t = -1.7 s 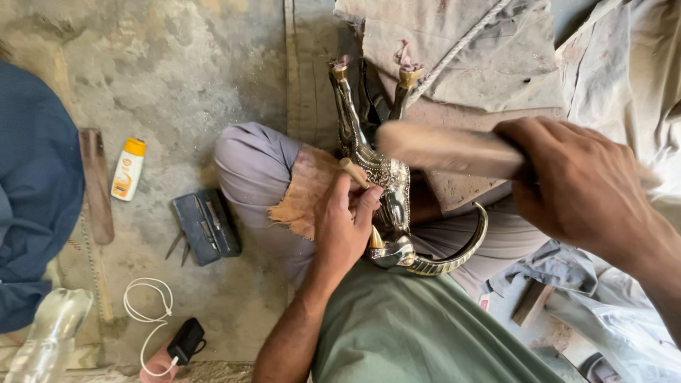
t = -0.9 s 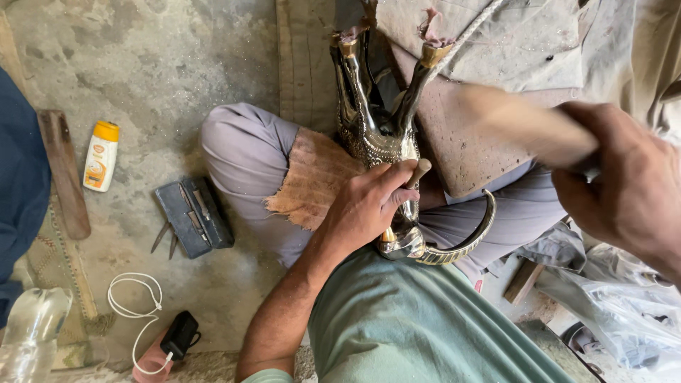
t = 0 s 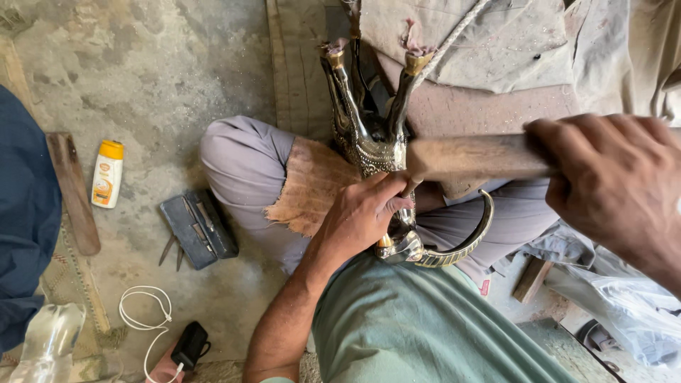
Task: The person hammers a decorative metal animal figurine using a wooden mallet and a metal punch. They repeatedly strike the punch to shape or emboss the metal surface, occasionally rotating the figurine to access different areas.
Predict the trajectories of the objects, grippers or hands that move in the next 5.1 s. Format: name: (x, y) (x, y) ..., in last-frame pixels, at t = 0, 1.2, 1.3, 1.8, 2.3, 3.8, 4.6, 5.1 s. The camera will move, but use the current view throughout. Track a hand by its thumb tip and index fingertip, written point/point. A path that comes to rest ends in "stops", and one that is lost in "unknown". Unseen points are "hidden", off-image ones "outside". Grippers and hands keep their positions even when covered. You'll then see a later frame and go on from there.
wooden mallet bar: (521, 155) (532, 142) (517, 135) (543, 186) (528, 160) (545, 149) (534, 161) (538, 162)
small punch rod: (408, 188) (408, 180) (408, 185) (375, 161) (425, 169) (419, 174) (413, 169) (353, 179)
metal horned animal figurine: (387, 168) (392, 168) (391, 168) (409, 174) (406, 165) (414, 165) (414, 166) (399, 171)
left hand: (410, 200)/(409, 181) (414, 201)/(409, 176) (414, 203)/(410, 179) (399, 175)/(383, 162) (430, 189)/(426, 157) (424, 188)/(421, 164) (424, 185)/(416, 166) (383, 181)/(367, 179)
right hand: (565, 165)/(548, 133) (549, 166)/(555, 114) (542, 172)/(546, 124) (570, 206)/(582, 153) (532, 203)/(553, 156) (541, 176)/(555, 140) (543, 179)/(553, 139) (562, 177)/(570, 126)

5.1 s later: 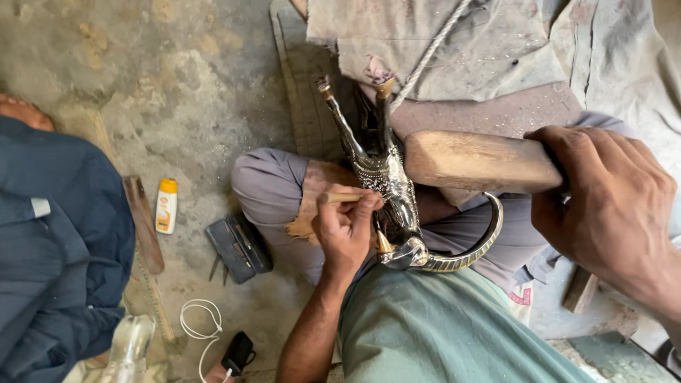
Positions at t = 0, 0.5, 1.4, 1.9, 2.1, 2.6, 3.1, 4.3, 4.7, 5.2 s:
wooden mallet bar: (516, 165) (460, 170) (430, 169) (420, 164) (412, 170) (479, 200) (579, 207) (557, 259) (539, 233) (567, 199)
small punch rod: (345, 197) hidden hidden (378, 200) (388, 197) (416, 191) (446, 185) (416, 212) (395, 202) (426, 184)
metal horned animal figurine: (387, 185) (396, 205) (408, 198) (402, 197) (405, 198) (374, 171) (394, 167) (403, 173) (404, 176) (401, 168)
left hand: (371, 196)/(358, 195) (394, 197)/(386, 191) (402, 193)/(396, 193) (394, 193)/(394, 188) (397, 192)/(392, 188) (389, 202)/(364, 186) (435, 204)/(444, 177) (418, 198)/(439, 205) (408, 199)/(403, 196) (424, 201)/(431, 173)
right hand: (547, 178)/(540, 126) (479, 149)/(457, 137) (454, 152)/(424, 138) (433, 149)/(417, 135) (416, 154)/(406, 143) (503, 193)/(495, 158) (549, 234)/(582, 219) (547, 256)/(583, 236) (545, 257)/(564, 223) (550, 221)/(588, 188)

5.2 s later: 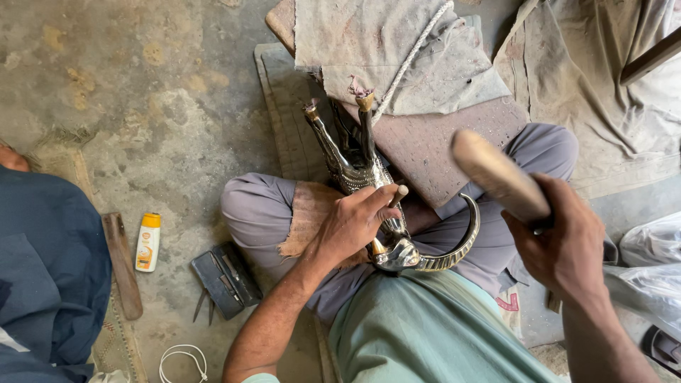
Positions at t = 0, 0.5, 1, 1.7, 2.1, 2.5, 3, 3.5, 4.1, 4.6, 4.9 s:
wooden mallet bar: (516, 189) (516, 200) (499, 195) (493, 185) (486, 195) (482, 203) (436, 164) (413, 134) (411, 125) (381, 145) (447, 158)
small punch rod: (397, 197) (393, 204) (388, 204) (381, 204) (375, 214) (359, 212) (340, 210) (338, 223) (330, 211) (335, 218) (338, 215)
metal horned animal figurine: (372, 185) (376, 185) (371, 186) (378, 185) (376, 186) (371, 185) (373, 205) (373, 210) (370, 213) (372, 217) (371, 209)
left hand: (397, 214)/(400, 186) (398, 218)/(397, 193) (394, 214)/(393, 199) (391, 215)/(387, 198) (381, 218)/(384, 211) (372, 219)/(379, 210) (361, 209)/(354, 210) (353, 209)/(351, 207) (349, 208)/(345, 209) (348, 210)/(344, 213) (354, 213)/(351, 214)
right hand: (508, 211)/(530, 177) (530, 202)/(526, 175) (519, 203)/(508, 174) (506, 203)/(507, 159) (505, 203)/(496, 167) (494, 199)/(483, 176) (453, 155)/(434, 126) (363, 169)/(355, 150) (353, 163)/(353, 148) (354, 167)/(350, 147) (397, 186)/(391, 145)

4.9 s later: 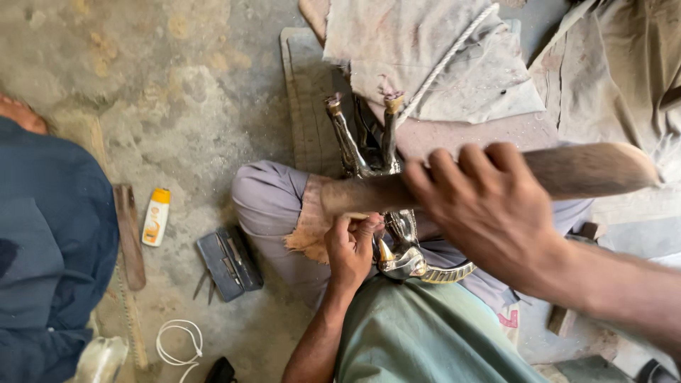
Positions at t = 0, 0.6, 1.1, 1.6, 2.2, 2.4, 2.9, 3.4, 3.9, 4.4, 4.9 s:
wooden mallet bar: (484, 181) (530, 247) (499, 240) (505, 240) (512, 238) (538, 238) (528, 180) (496, 171) (496, 171) (494, 176) (459, 193)
small punch rod: (359, 216) (450, 189) (450, 192) (453, 197) (444, 207) (449, 208) (363, 208) hidden hidden hidden hidden
metal horned animal figurine: (394, 215) (392, 179) (389, 179) (397, 173) (400, 178) (399, 180) (389, 195) (392, 221) (395, 222) (381, 178) (372, 186)
left hand: (376, 217)/(373, 217) (440, 205)/(446, 184) (434, 208)/(440, 192) (434, 209)/(444, 193) (421, 205)/(442, 201) (419, 211)/(441, 204) (389, 208)/(375, 208) (384, 215)/(380, 218) (386, 214)/(382, 217) (384, 219)/(377, 217) (375, 236)/(375, 229)
right hand: (425, 201)/(425, 158) (504, 262)/(524, 256) (490, 267)/(506, 252) (491, 267)/(509, 255) (503, 268)/(523, 242) (504, 256)/(529, 245) (508, 217)/(526, 194) (454, 193)/(469, 145) (465, 175)/(461, 143) (461, 181)/(462, 147) (473, 187)/(465, 157)

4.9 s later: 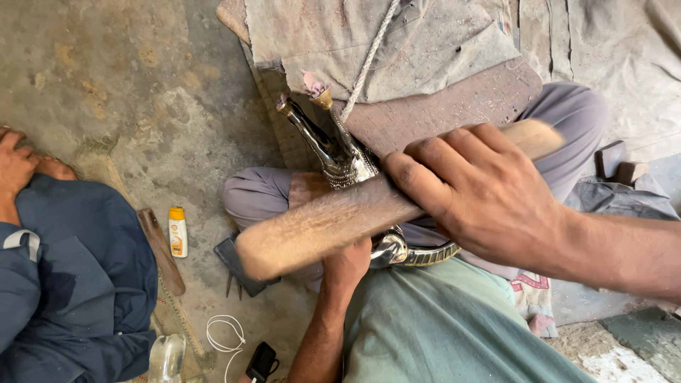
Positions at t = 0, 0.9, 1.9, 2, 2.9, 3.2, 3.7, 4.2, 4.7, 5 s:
wooden mallet bar: (394, 199) (412, 207) (538, 144) (529, 134) (519, 132) (515, 158) (526, 176) (524, 165) (499, 150) (466, 153)
small punch rod: hidden hidden (396, 169) (396, 170) (404, 167) (403, 174) (390, 176) (365, 183) stops
metal horned animal figurine: (355, 173) (357, 178) (372, 171) (373, 167) (366, 171) (361, 173) (362, 176) (373, 189) (375, 206) (375, 207)
left hand: (364, 225)/(365, 218) (367, 212)/(360, 204) (405, 185)/(395, 156) (405, 185)/(391, 159) (408, 189)/(397, 168) (407, 191)/(399, 168) (397, 195)/(395, 173) (381, 194)/(371, 174) (375, 198)/(365, 181) (374, 194)/(364, 185)
right hand: (413, 189)/(395, 157) (430, 190)/(413, 155) (544, 154)/(538, 114) (532, 160)/(539, 110) (526, 178)/(528, 139) (537, 167)/(526, 135) (549, 194)/(533, 154) (541, 174)/(532, 120) (485, 144)/(466, 128) (478, 145)/(460, 126)

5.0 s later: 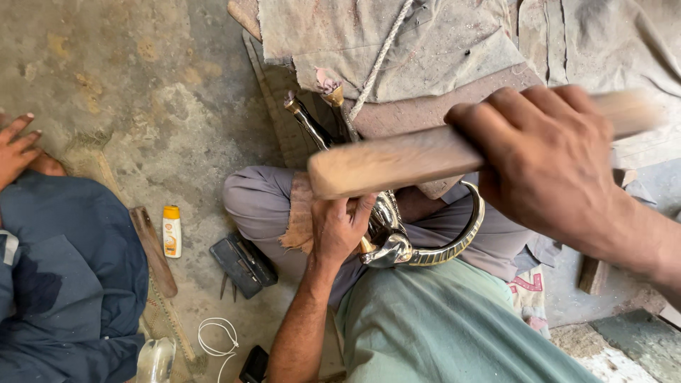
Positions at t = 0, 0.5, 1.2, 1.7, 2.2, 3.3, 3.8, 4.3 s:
wooden mallet bar: (473, 147) (462, 125) (511, 147) (516, 125) (492, 146) (465, 122) (477, 125) (500, 131)
small punch rod: (369, 178) (369, 178) (390, 168) (401, 162) (349, 199) (377, 177) (370, 180) (381, 182)
metal horned animal figurine: (377, 204) (363, 176) (364, 171) (360, 170) (362, 187) (355, 181) stops
left hand: (376, 191)/(366, 182) (384, 190)/(373, 180) (400, 188)/(390, 160) (403, 181)/(396, 163) (372, 200)/(361, 199) (390, 192)/(374, 174) (386, 193)/(370, 183) (395, 198)/(377, 186)
right hand: (485, 140)/(467, 120) (490, 139)/(475, 105) (531, 162)/(519, 134) (526, 155)/(524, 126) (514, 161)/(502, 122) (493, 142)/(480, 107) (490, 126)/(468, 109) (499, 132)/(477, 112)

